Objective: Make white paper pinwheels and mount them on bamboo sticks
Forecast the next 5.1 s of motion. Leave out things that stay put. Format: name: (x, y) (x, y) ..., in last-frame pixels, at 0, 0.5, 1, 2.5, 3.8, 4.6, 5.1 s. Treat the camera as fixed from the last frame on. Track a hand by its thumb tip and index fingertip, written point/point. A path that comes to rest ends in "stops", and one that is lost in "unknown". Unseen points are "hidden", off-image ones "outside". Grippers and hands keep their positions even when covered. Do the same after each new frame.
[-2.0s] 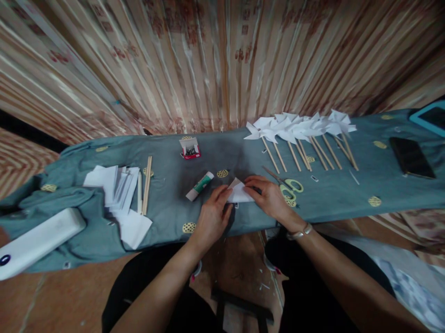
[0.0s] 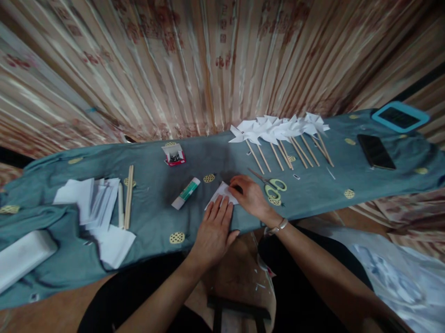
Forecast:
left hand: (238, 230)/(233, 205) (239, 231)/(233, 204) (239, 231)/(233, 203) (240, 231)/(231, 202) (237, 228)/(231, 203) (233, 233)/(227, 206) (220, 238)/(215, 211)
right hand: (231, 188)/(229, 190) (231, 187)/(229, 190) (231, 187)/(229, 190) (232, 185)/(230, 189) (240, 199)/(236, 184) (253, 200)/(245, 185) (253, 202)/(245, 186)

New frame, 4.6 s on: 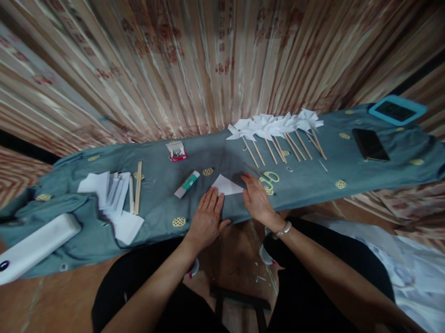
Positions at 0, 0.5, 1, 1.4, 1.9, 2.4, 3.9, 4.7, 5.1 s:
white paper square: (225, 186) (224, 187) (224, 187) (220, 187) (225, 185) (227, 187) (230, 196) (226, 194) (225, 193)
left hand: (228, 219)/(223, 195) (217, 224)/(213, 200) (219, 224)/(210, 201) (220, 223)/(212, 201) (221, 213)/(214, 192) (225, 199)/(230, 196) (228, 212)/(230, 208) (222, 203)/(220, 189) (221, 203)/(220, 191)
right hand: (247, 191)/(241, 177) (247, 192)/(240, 178) (250, 192)/(240, 178) (229, 185)/(227, 179) (233, 181)/(232, 182) (235, 201)/(234, 198) (243, 205)/(236, 206) (235, 192)/(231, 188) (233, 190)/(230, 185)

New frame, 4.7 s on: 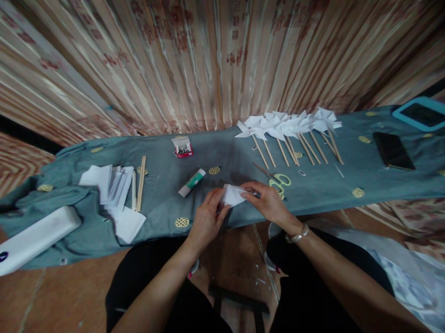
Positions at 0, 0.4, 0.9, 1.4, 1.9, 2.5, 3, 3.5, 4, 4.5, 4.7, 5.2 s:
left hand: (228, 205)/(227, 190) (228, 205)/(227, 192) (227, 205)/(226, 194) (246, 224)/(240, 197) (246, 224)/(239, 197) (246, 225)/(238, 197) (244, 224)/(239, 198) (239, 221)/(237, 198) (238, 222)/(238, 198) (227, 229)/(227, 204) (219, 233)/(220, 209) (217, 236)/(218, 212)
right hand: (242, 194)/(239, 190) (240, 192)/(237, 186) (240, 191)/(237, 184) (240, 190)/(236, 185) (240, 190)/(236, 184) (240, 190)/(236, 184) (239, 191)/(236, 183) (240, 196)/(240, 179) (246, 195)/(242, 179) (251, 193)/(243, 178) (254, 192)/(243, 179) (259, 193)/(245, 179)

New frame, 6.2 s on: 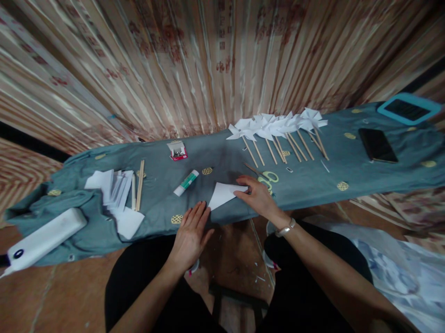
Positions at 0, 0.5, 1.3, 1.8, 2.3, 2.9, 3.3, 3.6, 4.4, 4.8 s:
white paper square: (225, 193) (221, 189) (216, 175) (215, 171) (208, 165) (208, 166) (210, 167) (211, 167) (212, 169) (214, 170)
green-handled scissors: (264, 177) (264, 177) (264, 177) (261, 176) (252, 190) (241, 195) stops
left hand: (211, 227)/(212, 208) (219, 203)/(203, 181) (232, 183)/(229, 184) (232, 180)/(226, 180) (227, 174)/(221, 172) (226, 175)/(222, 168) (230, 178)/(225, 169) (230, 178)/(225, 169) (232, 179)/(226, 176) (231, 176)/(227, 174)
right hand: (236, 191)/(234, 182) (234, 191)/(234, 180) (230, 186)/(233, 181) (261, 181)/(261, 173) (250, 191)/(249, 181) (240, 202)/(234, 195) stops

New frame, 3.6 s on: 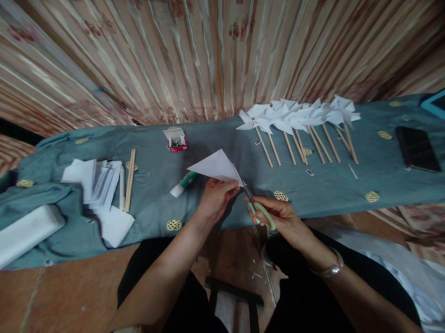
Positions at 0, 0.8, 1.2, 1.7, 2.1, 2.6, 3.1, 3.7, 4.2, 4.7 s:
white paper square: (217, 166) (219, 168) (221, 170) (227, 175) (228, 175) (232, 177) (234, 179) (236, 181) (231, 179) (221, 173)
green-handled scissors: (252, 202) (253, 202) (253, 200) (255, 202) (255, 201) (257, 201) (258, 201) (260, 199) (265, 191) (268, 176)
left hand: (242, 182)/(235, 168) (244, 184)/(237, 178) (244, 180)/(237, 175) (244, 180)/(238, 177) (245, 180)/(238, 178) (250, 184)/(244, 182) (252, 187)/(247, 185) (254, 189)/(249, 186) (249, 185)/(244, 182) (238, 179)/(233, 174)
right hand: (254, 215)/(246, 202) (251, 215)/(246, 202) (252, 213)/(248, 201) (252, 211)/(247, 200) (252, 211)/(247, 200) (253, 209)/(247, 201) (255, 206)/(248, 201) (257, 204)/(250, 202) (258, 198)/(258, 192) (271, 184)/(270, 177)

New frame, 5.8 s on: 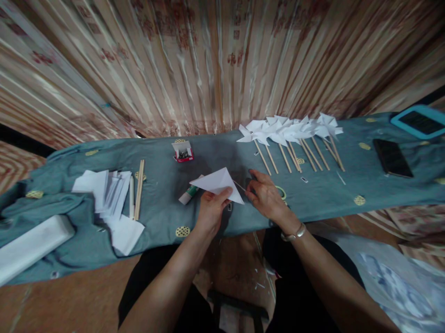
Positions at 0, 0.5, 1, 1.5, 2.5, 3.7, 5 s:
white paper square: (219, 183) (220, 182) (221, 184) (227, 189) (233, 200) (232, 203) (235, 207)
thin white paper strip: (240, 187) (243, 191) (285, 185) (292, 189) stops
left hand: (235, 188)/(229, 183) (236, 187)/(229, 183) (236, 191)/(229, 184) (233, 189)/(228, 187) (223, 207)/(224, 198) (218, 204)/(224, 199) (216, 204)/(220, 195)
right hand: (248, 191)/(246, 193) (250, 192)/(248, 195) (293, 185)/(292, 181) (243, 205)/(245, 201) (233, 215)/(223, 203) (239, 206)/(238, 184) (249, 221)/(242, 220)

